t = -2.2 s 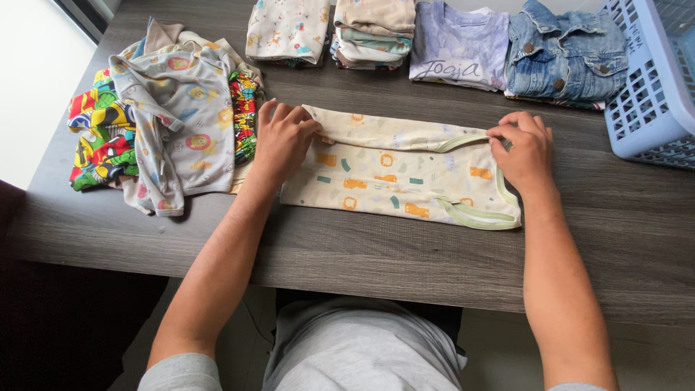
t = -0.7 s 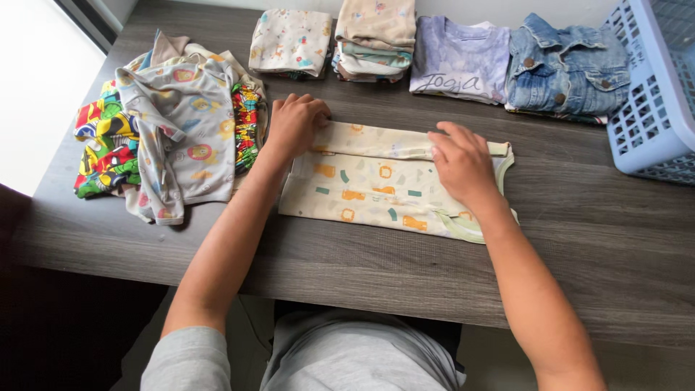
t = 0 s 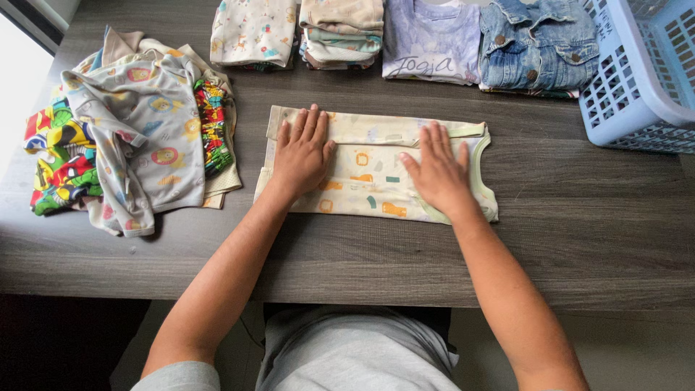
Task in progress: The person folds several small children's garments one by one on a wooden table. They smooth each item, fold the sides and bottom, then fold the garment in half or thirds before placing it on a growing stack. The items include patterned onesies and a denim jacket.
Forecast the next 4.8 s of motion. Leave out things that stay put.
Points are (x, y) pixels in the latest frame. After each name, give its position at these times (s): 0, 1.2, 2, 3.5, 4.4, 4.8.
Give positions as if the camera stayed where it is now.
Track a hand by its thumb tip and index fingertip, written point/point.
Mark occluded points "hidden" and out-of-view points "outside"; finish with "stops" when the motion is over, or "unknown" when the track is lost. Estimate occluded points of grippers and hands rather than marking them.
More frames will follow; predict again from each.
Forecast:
cream patterned shirt with green collar: (375, 168) (380, 163) (347, 168) (357, 156) (354, 163) (311, 152)
left hand: (331, 142)/(322, 112) (283, 184)/(249, 142) (277, 175)/(250, 155) (295, 187)/(304, 180) (292, 185)/(263, 162) (247, 175)/(233, 160)
right hand: (403, 153)/(426, 125) (288, 120)/(273, 101) (282, 105)/(274, 103) (311, 111)/(313, 78) (296, 107)/(278, 110) (273, 78)/(265, 79)

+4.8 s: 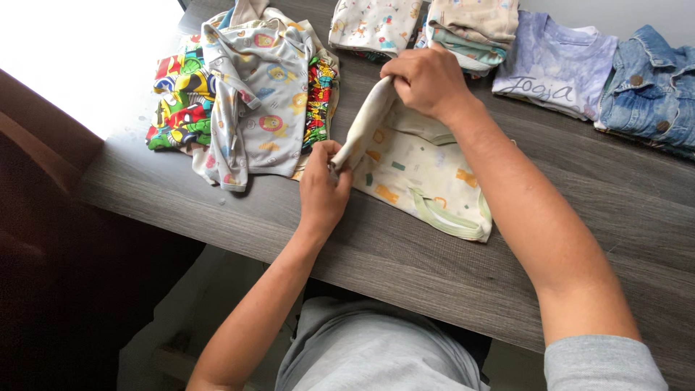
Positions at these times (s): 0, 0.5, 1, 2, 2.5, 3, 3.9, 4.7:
cream patterned shirt with green collar: (415, 161) (461, 172) (471, 181) (473, 160) (508, 195) (482, 185) (489, 181) (491, 184)
left hand: (347, 168)/(339, 151) (443, 224)/(464, 215) (485, 277)/(486, 242) (423, 191)/(432, 178) (463, 133)/(462, 103) (449, 120)/(428, 127) (478, 163)/(473, 128) (454, 164)/(439, 147)
right hand: (397, 77)/(388, 77) (523, 145)/(507, 130) (534, 174)/(525, 158) (523, 210)/(522, 195) (599, 178)/(594, 177) (564, 162)/(577, 154) (501, 179)/(533, 149) (530, 191)/(550, 193)

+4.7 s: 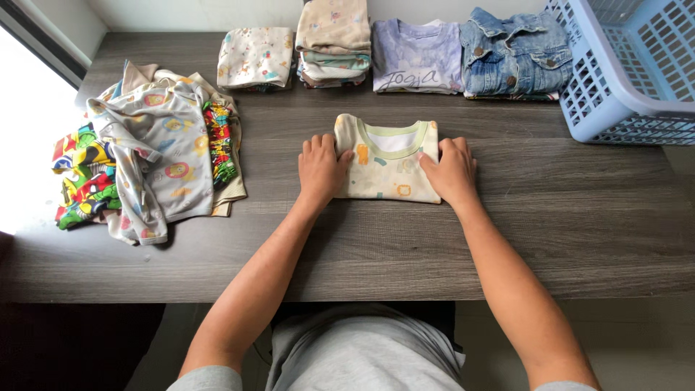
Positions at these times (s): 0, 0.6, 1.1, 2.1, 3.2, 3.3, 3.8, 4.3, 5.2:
cream patterned shirt with green collar: (387, 161) (380, 160) (389, 146) (422, 45) (414, 47) stops
light grey shirt with colorful lion print: (157, 152) (157, 152) (157, 152) (157, 152) (157, 152) (157, 152) (157, 152) (157, 152) (299, 123)
left hand: (351, 153)/(334, 142) (339, 165)/(343, 155) (345, 155)/(351, 124) (385, 61)/(382, 26) (406, 57)/(397, 25) (407, 57)/(397, 24) (404, 52)/(400, 16) (153, 118)/(129, 96) (269, 115)/(250, 69)
right hand: (420, 157)/(437, 154) (425, 152)/(434, 140) (437, 151)/(427, 139) (454, 46)/(453, 17) (418, 53)/(428, 25) (418, 53)/(427, 25) (426, 44)/(423, 24) (230, 114)/(213, 111) (293, 78)/(293, 78)

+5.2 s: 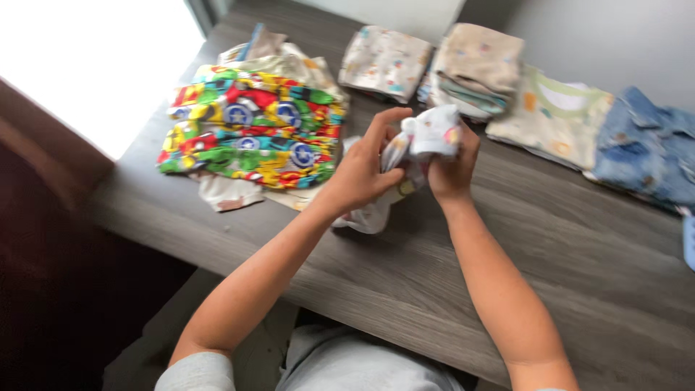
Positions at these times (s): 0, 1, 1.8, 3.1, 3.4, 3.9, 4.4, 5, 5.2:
light grey shirt with colorful lion print: (404, 163) (522, 238) (516, 212) (458, 218) (468, 211) (455, 206) (457, 205) (461, 212) (461, 223)
left hand: (400, 168)/(403, 118) (537, 188)/(538, 174) (477, 157)/(483, 154) (423, 140)/(414, 131) (425, 129)/(427, 116) (418, 124)/(418, 105) (445, 198)/(445, 163) (440, 241)/(435, 192) (441, 255)/(438, 195)
right hand: (432, 132)/(428, 128) (682, 277)/(668, 213) (653, 258)/(648, 226) (561, 188)/(569, 169) (574, 187)/(588, 155) (566, 169)/(562, 160) (478, 215)/(496, 183) (472, 279)/(497, 233) (471, 302)/(500, 243)

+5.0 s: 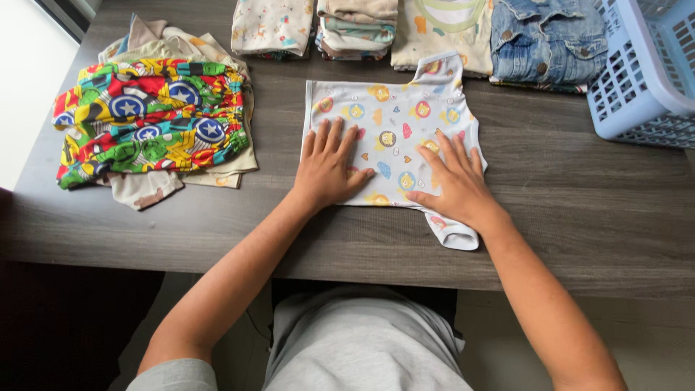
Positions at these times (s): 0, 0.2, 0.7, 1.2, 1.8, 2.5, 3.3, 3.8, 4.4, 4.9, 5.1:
light grey shirt with colorful lion print: (389, 143) (391, 154) (389, 150) (388, 146) (389, 153) (400, 155) (388, 131) (389, 129) (393, 130) (388, 132) (380, 136)
left hand: (371, 173)/(352, 127) (373, 185)/(353, 128) (351, 114)/(345, 92) (326, 108)/(319, 78) (353, 139)/(338, 106) (394, 200)/(398, 184) (382, 139)/(382, 115) (432, 217)/(429, 202) (426, 226)/(419, 216) (354, 154)/(349, 119) (353, 170)/(336, 128)
right hand: (410, 199)/(421, 149) (412, 220)/(424, 157) (409, 124)/(411, 103) (408, 134)/(414, 104) (422, 141)/(429, 110) (471, 210)/(469, 190) (437, 136)/(443, 113) (449, 227)/(460, 214) (461, 223)/(463, 220) (411, 185)/(437, 148) (410, 196)/(438, 151)

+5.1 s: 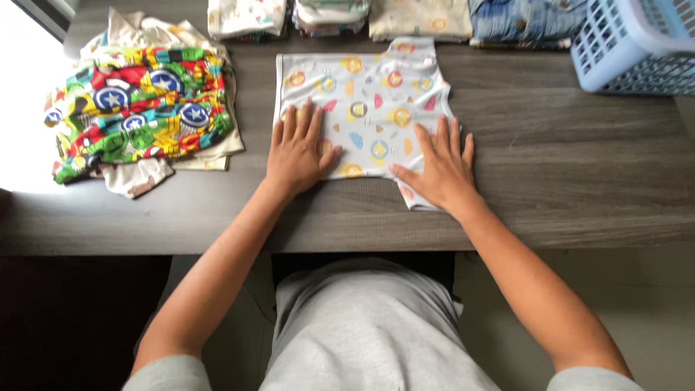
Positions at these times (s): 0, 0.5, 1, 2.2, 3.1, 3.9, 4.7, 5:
left hand: (337, 150)/(317, 109) (332, 86)/(331, 63) (330, 83)/(325, 57) (287, 159)/(284, 152) (293, 143)/(280, 139) (391, 149)/(384, 126) (426, 104)/(412, 103) (349, 118)/(343, 116)
right hand: (393, 171)/(419, 126) (398, 87)/(402, 72) (393, 96)/(405, 66) (454, 173)/(454, 169) (454, 147)/(446, 139) (450, 129)/(456, 118) (454, 131)/(464, 109) (456, 140)/(462, 120)

